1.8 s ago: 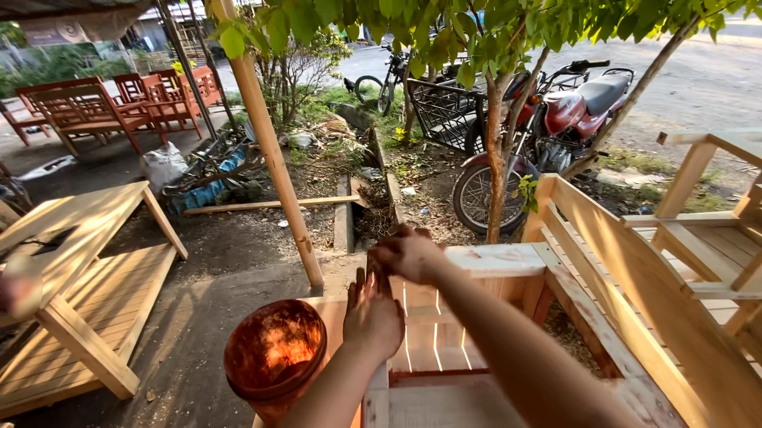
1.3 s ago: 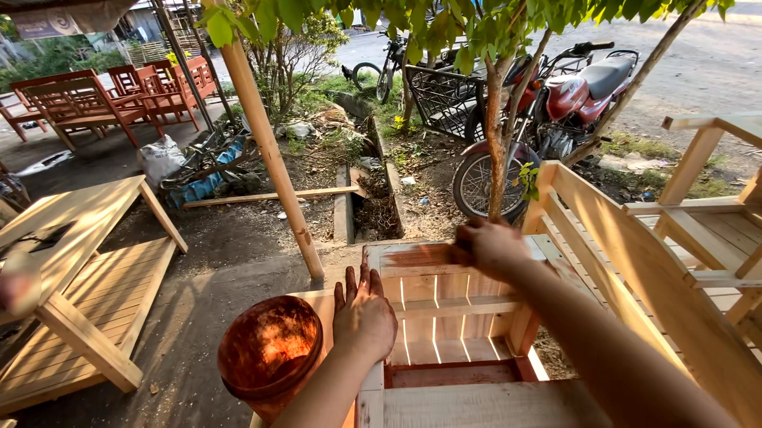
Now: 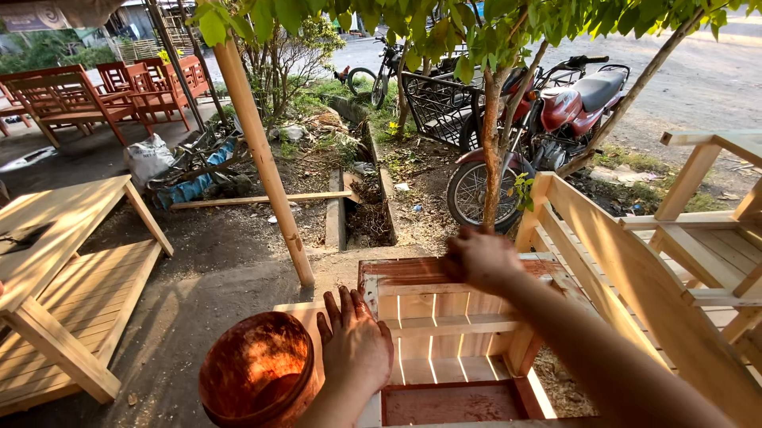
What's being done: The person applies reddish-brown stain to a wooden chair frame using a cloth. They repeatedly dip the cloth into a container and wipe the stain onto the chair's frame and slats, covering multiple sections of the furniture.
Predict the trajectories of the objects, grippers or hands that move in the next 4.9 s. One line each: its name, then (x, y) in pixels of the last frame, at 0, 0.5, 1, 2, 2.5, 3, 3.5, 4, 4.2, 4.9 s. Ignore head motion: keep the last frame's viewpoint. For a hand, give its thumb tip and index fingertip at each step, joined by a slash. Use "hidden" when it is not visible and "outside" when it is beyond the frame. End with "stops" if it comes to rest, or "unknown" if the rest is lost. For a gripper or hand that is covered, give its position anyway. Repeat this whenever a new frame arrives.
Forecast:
stain-soaked reddish-brown cloth: (456, 262) (491, 239) (373, 269) (386, 245) (377, 276) (377, 267) (436, 255) (379, 269) (386, 264) (373, 264)
left hand: (362, 345)/(363, 329) (364, 340)/(367, 307) (366, 342)/(365, 314) (368, 338)/(362, 310) (379, 351)/(377, 321) (390, 344)/(384, 317) (387, 358)/(383, 326) (388, 330)/(382, 319) (391, 334)/(381, 319) (381, 341)/(366, 313)
right hand: (443, 265)/(457, 257) (479, 233)/(489, 227) (355, 277)/(359, 269) (382, 263)/(391, 239) (366, 280)/(379, 268) (364, 267)/(373, 260) (401, 238)/(408, 247) (363, 275)/(368, 263) (375, 268)/(394, 260) (360, 263)/(379, 263)

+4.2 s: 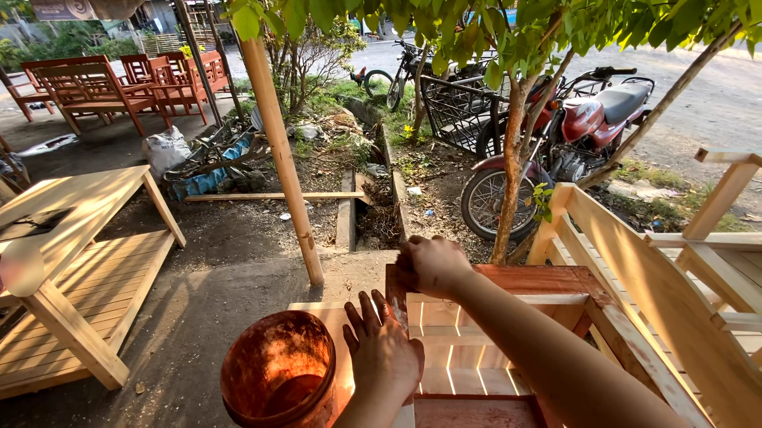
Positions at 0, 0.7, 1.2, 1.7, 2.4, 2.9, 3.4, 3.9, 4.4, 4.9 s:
stain-soaked reddish-brown cloth: (406, 267) (393, 268) (532, 263) (396, 274) (545, 262) (588, 315) (662, 410) outside outside (648, 394)
left hand: (405, 339)/(395, 323) (398, 346)/(383, 317) (385, 355)/(383, 354) (385, 347)/(380, 340) (371, 334)/(372, 308) (373, 319)/(368, 299) (388, 298)/(366, 254) (395, 296)/(378, 247) (470, 368)/(455, 359) (470, 353)/(440, 364)
right hand: (395, 271)/(414, 264) (380, 266)/(398, 267) (520, 266)/(536, 253) (386, 276)/(403, 277) (532, 263)/(548, 255) (581, 318)/(589, 311) (639, 404)/(654, 399) outside outside (627, 385)/(626, 354)

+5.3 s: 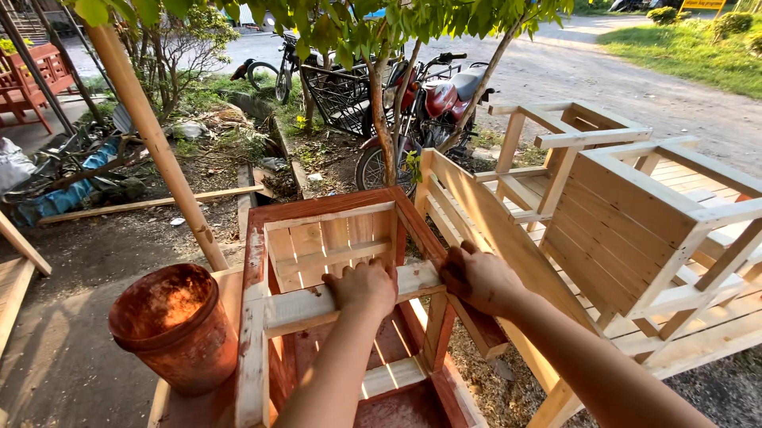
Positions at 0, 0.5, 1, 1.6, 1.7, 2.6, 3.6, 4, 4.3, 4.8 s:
stain-soaked reddish-brown cloth: (455, 273) (508, 328) (476, 309) (435, 248) (426, 234) (391, 194) (475, 292) (527, 335) (524, 260) (428, 193)
left hand: (390, 264)/(374, 271) (387, 262)/(365, 285) (386, 268)/(368, 293) (390, 274)/(372, 310) (392, 272)/(381, 297) (401, 284)/(386, 286) (392, 261)/(381, 245) (396, 251)/(381, 226) (345, 226)/(329, 198) (277, 231)/(268, 236)
right hand: (442, 273)/(452, 266) (486, 326)/(495, 326) (454, 319)/(457, 287) (425, 246)/(431, 243) (417, 234)/(426, 229) (378, 201)/(389, 192) (459, 294)/(464, 285) (503, 333)/(509, 329) (501, 264)/(505, 261) (408, 195)/(427, 184)

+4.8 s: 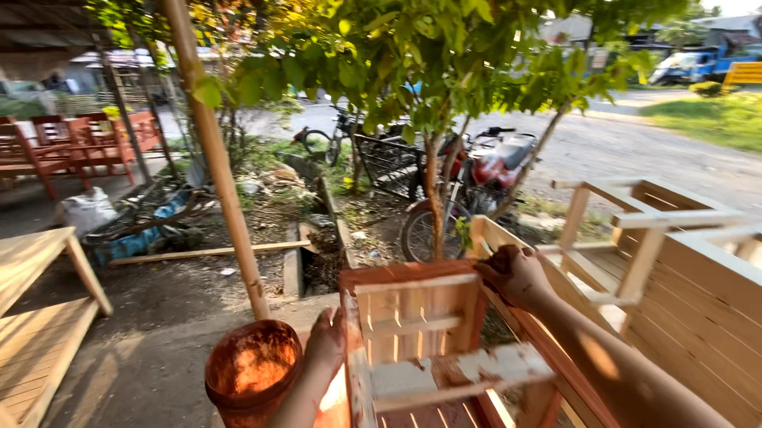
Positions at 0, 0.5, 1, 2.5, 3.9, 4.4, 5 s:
stain-soaked reddish-brown cloth: (498, 266) (455, 259) (414, 276) (467, 270) (439, 272) (477, 278) (550, 339)
left hand: (347, 295)/(333, 299) (325, 320)/(331, 320) (325, 332)/(346, 346) (315, 338)/(324, 343) (306, 341)/(325, 357) (304, 341)/(328, 344) (321, 319)/(330, 315)
right hand: (477, 267)/(496, 257) (442, 256)/(451, 244) (415, 282)/(419, 266) (457, 266)/(469, 264) (427, 272)/(443, 264) (465, 279)/(480, 272) (535, 336)/(556, 336)

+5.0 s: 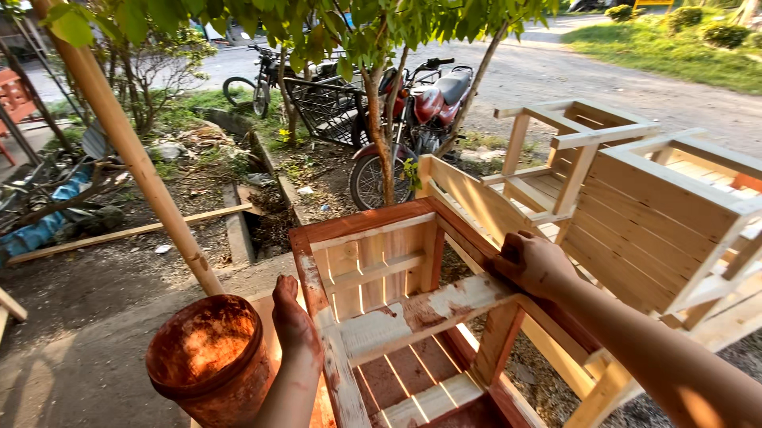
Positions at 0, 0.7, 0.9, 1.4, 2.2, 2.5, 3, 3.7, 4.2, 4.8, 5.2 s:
stain-soaked reddish-brown cloth: (505, 262) (555, 287) (500, 263) (394, 294) (453, 273) (488, 252) (427, 280) (379, 307) (308, 303) (307, 260) (314, 271)
left hand: (279, 281)/(288, 275) (283, 271)/(291, 263) (288, 298)/(312, 284) (279, 309)/(299, 294) (270, 309)/(274, 293) (252, 311)/(262, 294) (258, 301)/(267, 285) (277, 315)/(285, 302) (309, 290)/(289, 279) (308, 224)/(289, 223) (313, 243)/(307, 248)
right hand: (492, 261)/(510, 258) (535, 287)/(545, 287) (482, 252)/(487, 242) (387, 295)/(398, 296) (443, 277)/(458, 266) (476, 253)/(488, 251) (415, 283)/(426, 277) (361, 307)/(369, 302) (374, 244)/(363, 235) (467, 336)/(428, 255) (443, 337)/(410, 250)

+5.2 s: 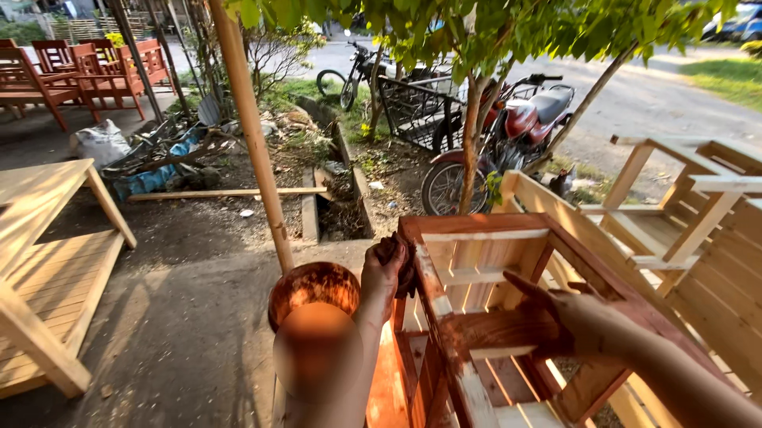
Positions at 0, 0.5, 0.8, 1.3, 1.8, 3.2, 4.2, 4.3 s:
stain-soaked reddish-brown cloth: (398, 264) (392, 334) (384, 394) (397, 328) (529, 236) (414, 284) (425, 304) (424, 304)
left hand: (405, 236)/(394, 240) (393, 308)/(391, 304) (391, 362)/(382, 351) (396, 306)/(379, 293) (438, 246)/(430, 240) (395, 308)/(389, 291) (392, 364)/(388, 294) (392, 362)/(388, 296)
right hand: (526, 363)/(504, 265) (496, 341)/(472, 253) (476, 329)/(460, 251) (437, 292)/(416, 259) (522, 210)/(509, 230) (408, 267)/(395, 265) (420, 283)/(412, 281) (423, 274)/(416, 276)

